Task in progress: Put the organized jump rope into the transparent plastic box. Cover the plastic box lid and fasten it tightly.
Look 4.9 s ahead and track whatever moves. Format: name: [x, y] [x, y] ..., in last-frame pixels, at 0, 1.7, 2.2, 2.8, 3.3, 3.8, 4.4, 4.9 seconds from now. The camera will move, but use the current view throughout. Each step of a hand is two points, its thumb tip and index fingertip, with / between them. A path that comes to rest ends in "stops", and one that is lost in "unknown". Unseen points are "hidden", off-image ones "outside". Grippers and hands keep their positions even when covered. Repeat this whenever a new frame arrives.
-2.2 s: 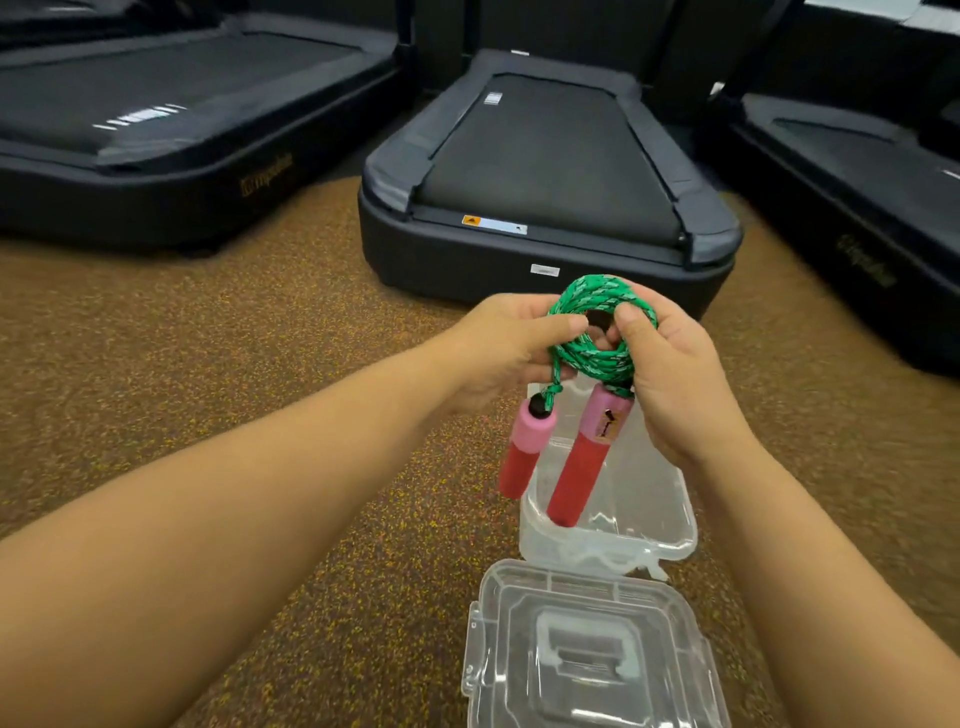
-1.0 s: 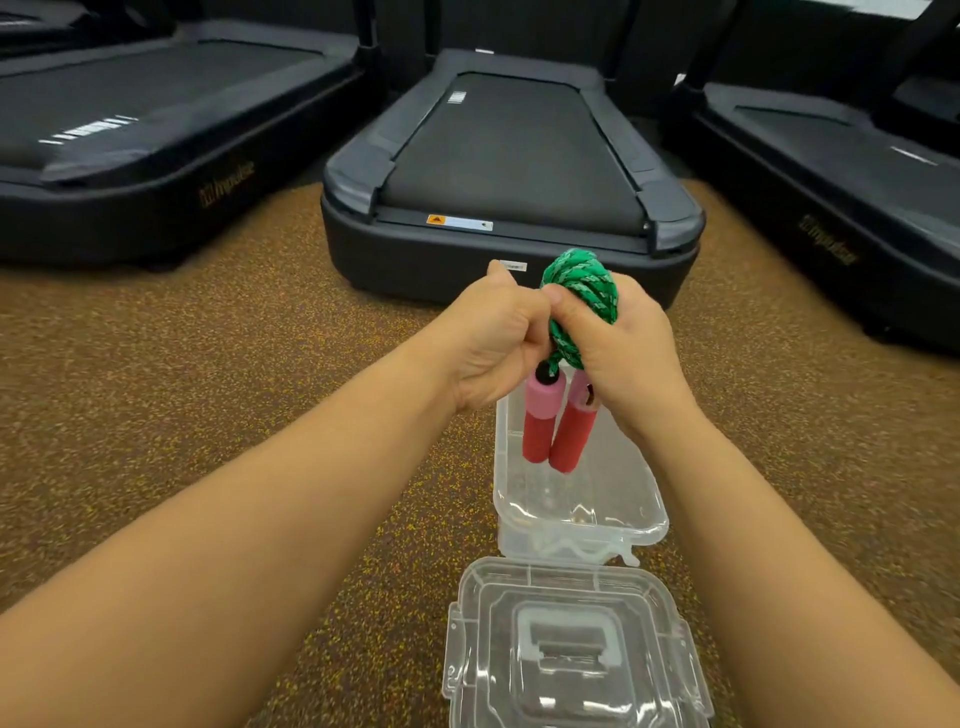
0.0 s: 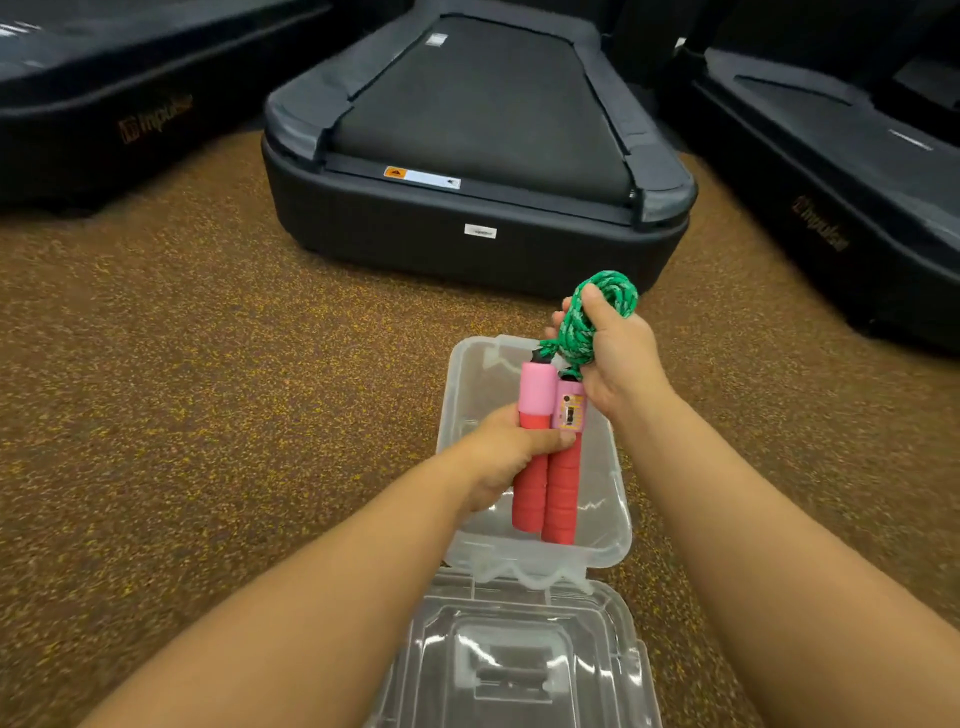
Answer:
green jump rope with pink and red handles: [567, 393] [490, 453] [494, 448] [505, 446] [510, 454] stops
clear plastic lid with handle: [518, 668] [518, 668] [518, 668] [518, 668] [518, 668] [518, 668] [513, 693] [539, 689]
right hand: [584, 291]/[573, 297] [479, 426]/[488, 404] [512, 411]/[498, 403] [525, 388]/[498, 389] [602, 483]/[571, 473] outside/[622, 700] outside outside

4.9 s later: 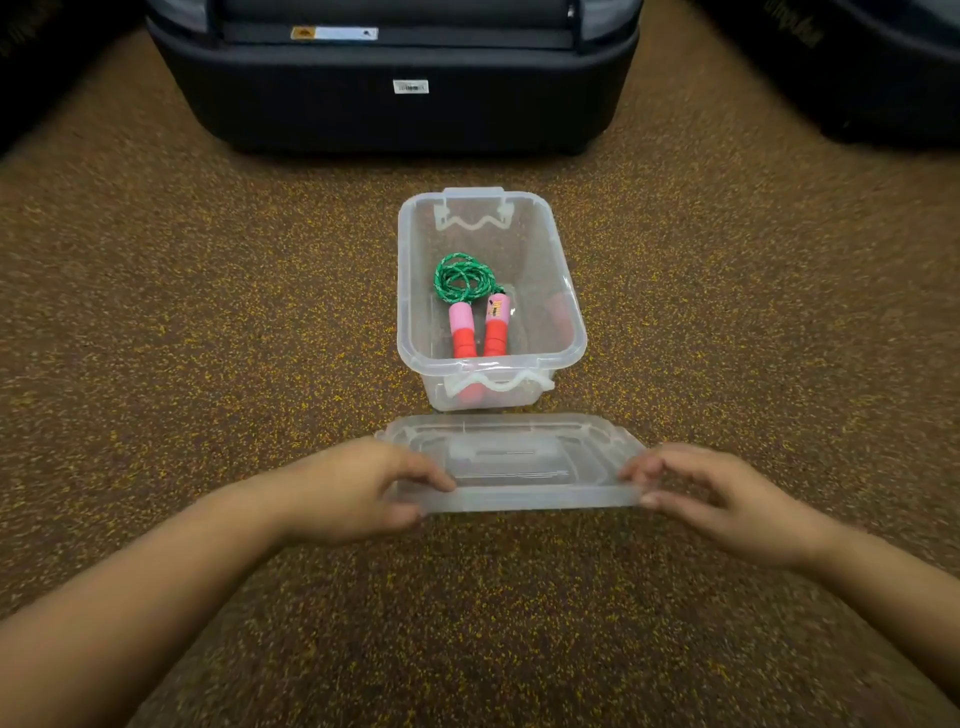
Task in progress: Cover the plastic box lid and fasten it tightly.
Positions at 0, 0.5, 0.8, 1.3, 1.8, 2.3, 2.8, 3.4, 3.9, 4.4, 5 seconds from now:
transparent plastic box: [487, 297] [487, 297] [487, 297] [487, 297] [487, 297] [487, 297] [487, 297] [487, 297] [487, 297] [491, 326] [496, 343]
clear plastic lid with handle: [513, 462] [561, 393] [562, 342] [547, 329] [511, 288] [492, 283] [489, 262] [489, 277] [487, 287] [489, 304] [493, 328]
left hand: [419, 520]/[460, 491] [507, 417]/[519, 376] [495, 350]/[520, 315] [459, 309]/[448, 228] [437, 255]/[433, 200] [415, 251]/[430, 240] [418, 235]/[425, 239] [412, 261]/[422, 241] [417, 273]/[405, 238] [407, 291]/[404, 259] [436, 262]/[405, 218]
right hand: [640, 504]/[633, 497] [676, 350]/[635, 326] [698, 398]/[735, 281] [637, 380]/[633, 321] [592, 272]/[587, 232] [566, 250]/[556, 244] [562, 229]/[564, 262] [559, 242]/[562, 274] [557, 257]/[554, 276] [559, 272]/[551, 281] [554, 236]/[557, 245]

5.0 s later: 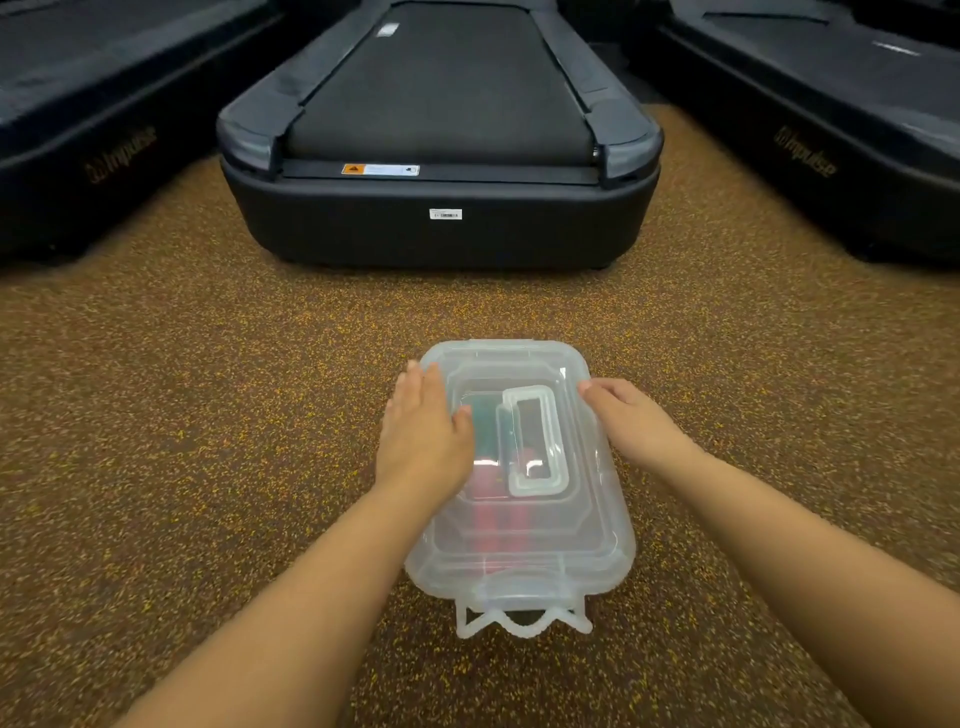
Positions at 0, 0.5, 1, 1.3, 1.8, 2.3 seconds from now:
left hand: [457, 399]/[429, 351] [506, 374]/[480, 325] [507, 370]/[476, 318] [530, 380]/[466, 314] [524, 374]/[489, 322] [541, 665]/[514, 483]
right hand: [582, 377]/[585, 378] [540, 324]/[537, 360] [526, 351]/[527, 331] [528, 352]/[523, 329] [535, 345]/[532, 323] [554, 645]/[531, 517]

